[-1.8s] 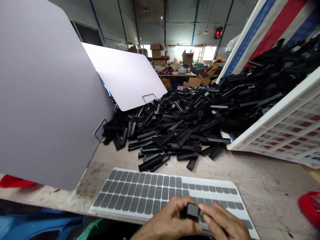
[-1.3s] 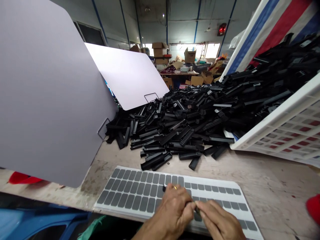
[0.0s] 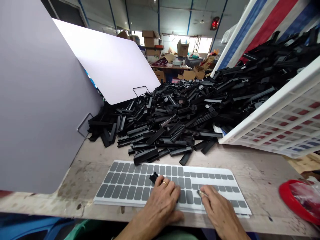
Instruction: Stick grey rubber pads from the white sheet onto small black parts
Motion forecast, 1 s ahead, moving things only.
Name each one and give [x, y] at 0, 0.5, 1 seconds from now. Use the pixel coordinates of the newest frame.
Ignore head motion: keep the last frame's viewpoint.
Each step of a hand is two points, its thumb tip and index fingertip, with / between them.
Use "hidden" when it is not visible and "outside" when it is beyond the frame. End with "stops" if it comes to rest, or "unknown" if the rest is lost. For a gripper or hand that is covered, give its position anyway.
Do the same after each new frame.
small black plastic part: [161, 184] [170, 187] [169, 187]
left hand: [183, 220]/[180, 193] [189, 226]/[190, 202] [188, 222]/[190, 202]
right hand: [204, 193]/[200, 195] [197, 195]/[195, 199] [197, 193]/[196, 198]

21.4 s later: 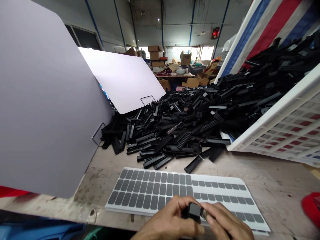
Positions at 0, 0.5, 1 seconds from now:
small black plastic part: [192, 211] [191, 211] [173, 194]
left hand: [201, 236]/[202, 217] [199, 233]/[200, 223] [189, 195]/[188, 210]

